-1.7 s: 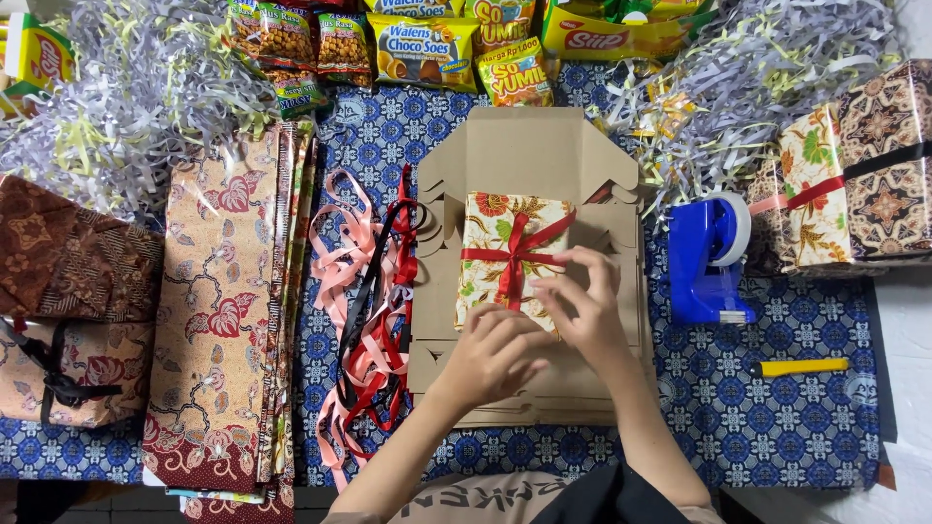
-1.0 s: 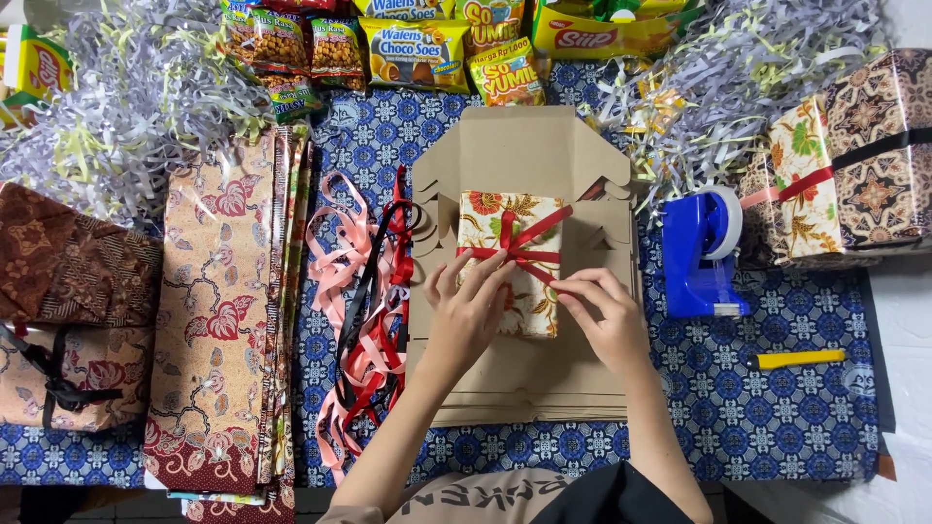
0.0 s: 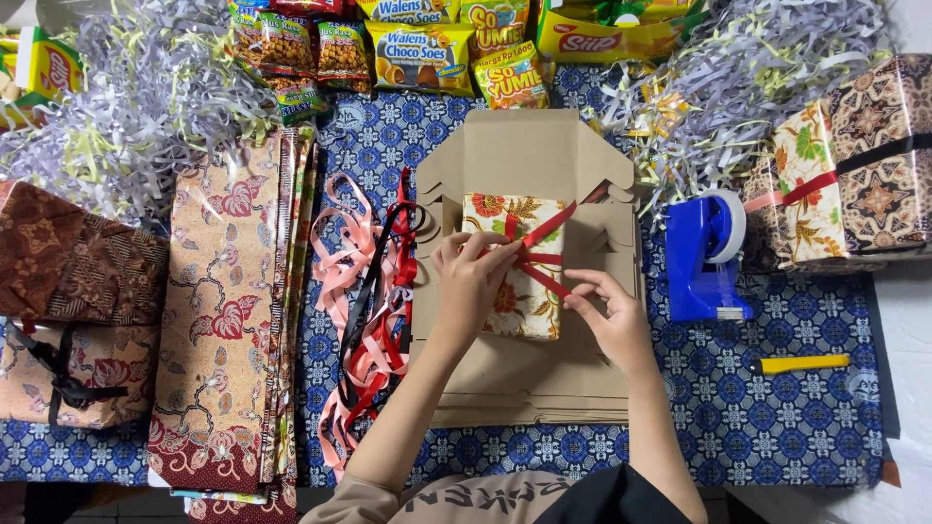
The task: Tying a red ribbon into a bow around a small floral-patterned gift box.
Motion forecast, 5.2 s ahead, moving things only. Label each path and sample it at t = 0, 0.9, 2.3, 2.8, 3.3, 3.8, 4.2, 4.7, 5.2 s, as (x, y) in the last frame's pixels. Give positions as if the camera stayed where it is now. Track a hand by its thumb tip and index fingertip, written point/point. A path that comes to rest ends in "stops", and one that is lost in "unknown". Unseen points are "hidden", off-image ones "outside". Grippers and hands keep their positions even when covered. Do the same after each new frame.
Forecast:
left hand: (512, 253)/(517, 244) (499, 229)/(509, 216) (491, 266)/(500, 264) (496, 277)/(502, 263) (505, 278)/(496, 273) (492, 287)/(502, 271) (476, 280)/(489, 271) (499, 281)/(501, 277) (504, 284)/(498, 278)
right hand: (568, 297)/(566, 274) (533, 252)/(527, 238) (517, 264)/(517, 264) (507, 271)/(513, 267) (511, 265)/(518, 262) (513, 275)/(521, 274) (518, 274)/(521, 262) (513, 279)/(516, 274) (530, 245)/(530, 244)

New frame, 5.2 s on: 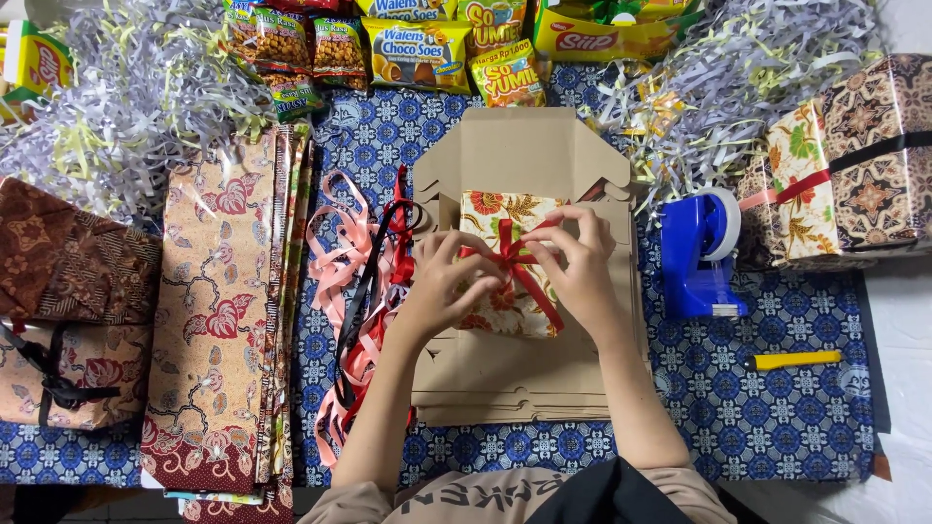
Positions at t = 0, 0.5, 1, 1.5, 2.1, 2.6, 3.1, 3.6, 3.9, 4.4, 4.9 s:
small floral-patterned gift box: (513, 263) (513, 263) (513, 263) (513, 263) (513, 263) (512, 266) (517, 255) (535, 266) stops
red satin ribbon bow: (508, 258) (505, 250) (504, 246) (505, 250) (507, 257) (510, 257) (511, 246) (535, 258) stops
left hand: (501, 281)/(495, 276) (499, 237)/(497, 224) (497, 240)/(491, 235) (493, 234)/(485, 215) (456, 305)/(455, 276) (475, 310)/(456, 268) (469, 286)/(464, 251) (484, 226)/(495, 226) (476, 231)/(478, 223) (525, 256)/(523, 246) (523, 260)/(526, 250)
right hand: (527, 243)/(527, 241) (503, 245)/(516, 244) (509, 241)/(513, 221) (530, 232)/(530, 213) (572, 308)/(573, 289) (548, 323)/(563, 297) (525, 346)/(549, 304) (484, 390)/(516, 328) (530, 364)/(512, 352) (544, 252)/(540, 239) (543, 254)/(554, 258)

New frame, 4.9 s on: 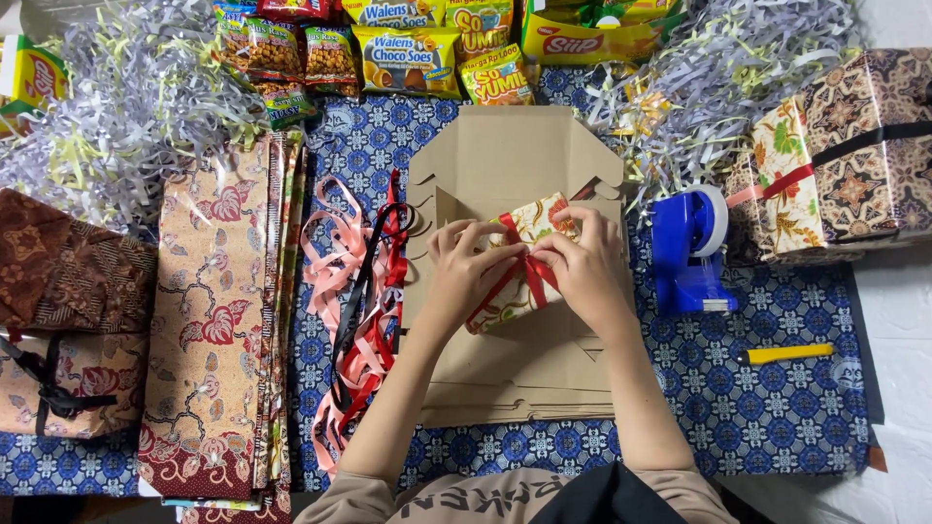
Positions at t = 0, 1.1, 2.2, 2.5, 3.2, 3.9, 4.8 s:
left hand: (514, 258)/(517, 248) (505, 254)/(495, 254) (502, 267)/(494, 262) (510, 261)/(498, 261) (497, 258)/(493, 253) (501, 269)/(500, 252) (481, 258)/(477, 254)
right hand: (534, 252)/(544, 256) (520, 260)/(513, 249) (521, 260)/(526, 256) (520, 261)/(516, 252) (511, 265)/(512, 258) (512, 250)/(518, 261) (554, 253)/(547, 249)

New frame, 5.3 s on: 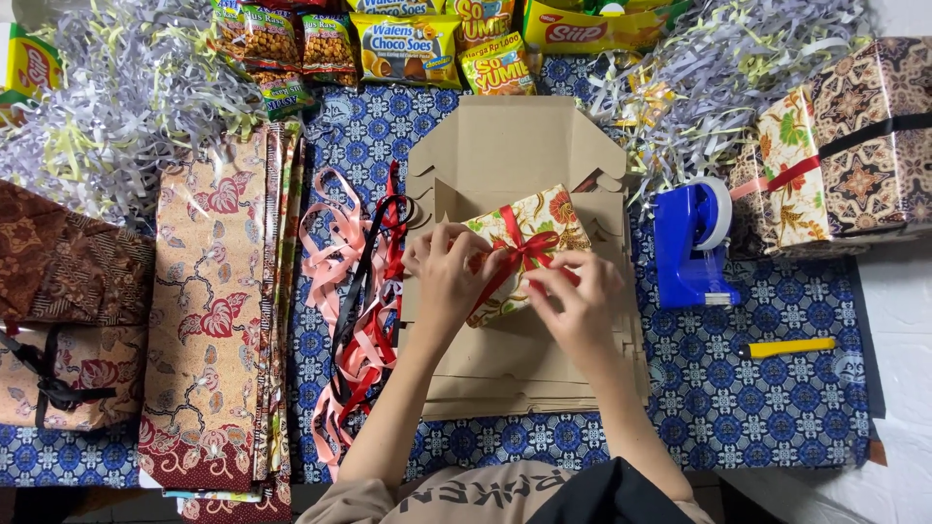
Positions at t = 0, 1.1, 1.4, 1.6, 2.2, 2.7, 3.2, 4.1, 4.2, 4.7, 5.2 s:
small floral-patterned gift box: (520, 255) (520, 255) (520, 255) (520, 255) (520, 255) (520, 255) (520, 255) (520, 255) (520, 255) (517, 257) (538, 263)
left hand: (497, 251)/(481, 252) (487, 246)/(479, 235) (511, 274)/(507, 249) (518, 274)/(523, 249) (503, 273)/(493, 247) (499, 253)/(487, 251) (499, 247)/(483, 245) (495, 269)/(501, 246) (496, 268)/(504, 248) (466, 259)/(436, 217) (491, 298)/(470, 266)
right hand: (524, 285)/(530, 278) (535, 313)/(528, 285) (556, 293)/(549, 271) (556, 294)/(547, 275) (546, 284)/(546, 267) (506, 258)/(514, 252) (514, 248)/(517, 253) (550, 280)/(542, 266) (553, 284)/(544, 268) (580, 319)/(577, 314) (538, 343)/(581, 292)

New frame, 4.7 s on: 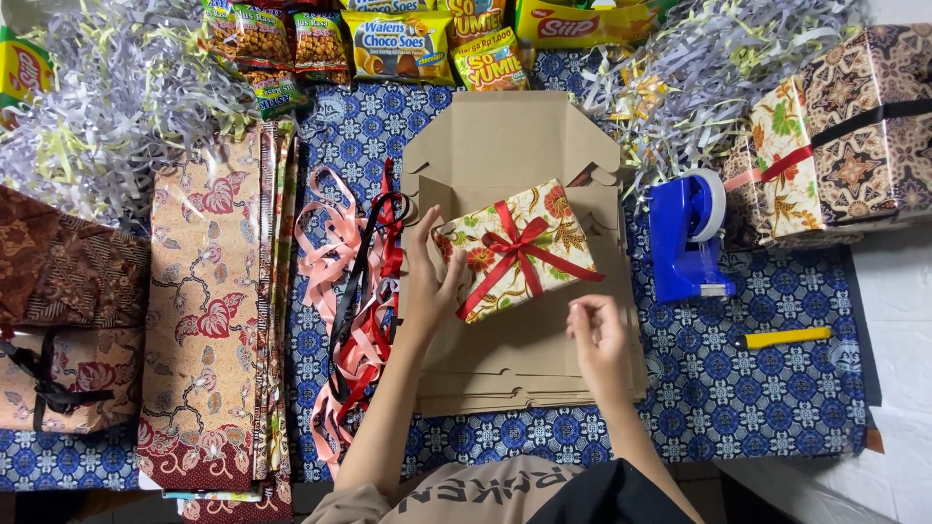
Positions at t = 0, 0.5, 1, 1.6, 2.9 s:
small floral-patterned gift box: (514, 249) (535, 255) (534, 266) (563, 243) (839, 321)
red satin ribbon bow: (517, 246) (535, 243) (523, 264) (555, 252) (845, 315)
left hand: (463, 251)/(432, 211) (488, 291)/(467, 259) (504, 307)/(465, 274) (552, 322)/(492, 279) (550, 293)/(551, 276)
right hand: (578, 310)/(575, 305) (537, 334)/(578, 283) (581, 323)/(603, 273) (591, 308)/(650, 276) (890, 381)/(900, 368)

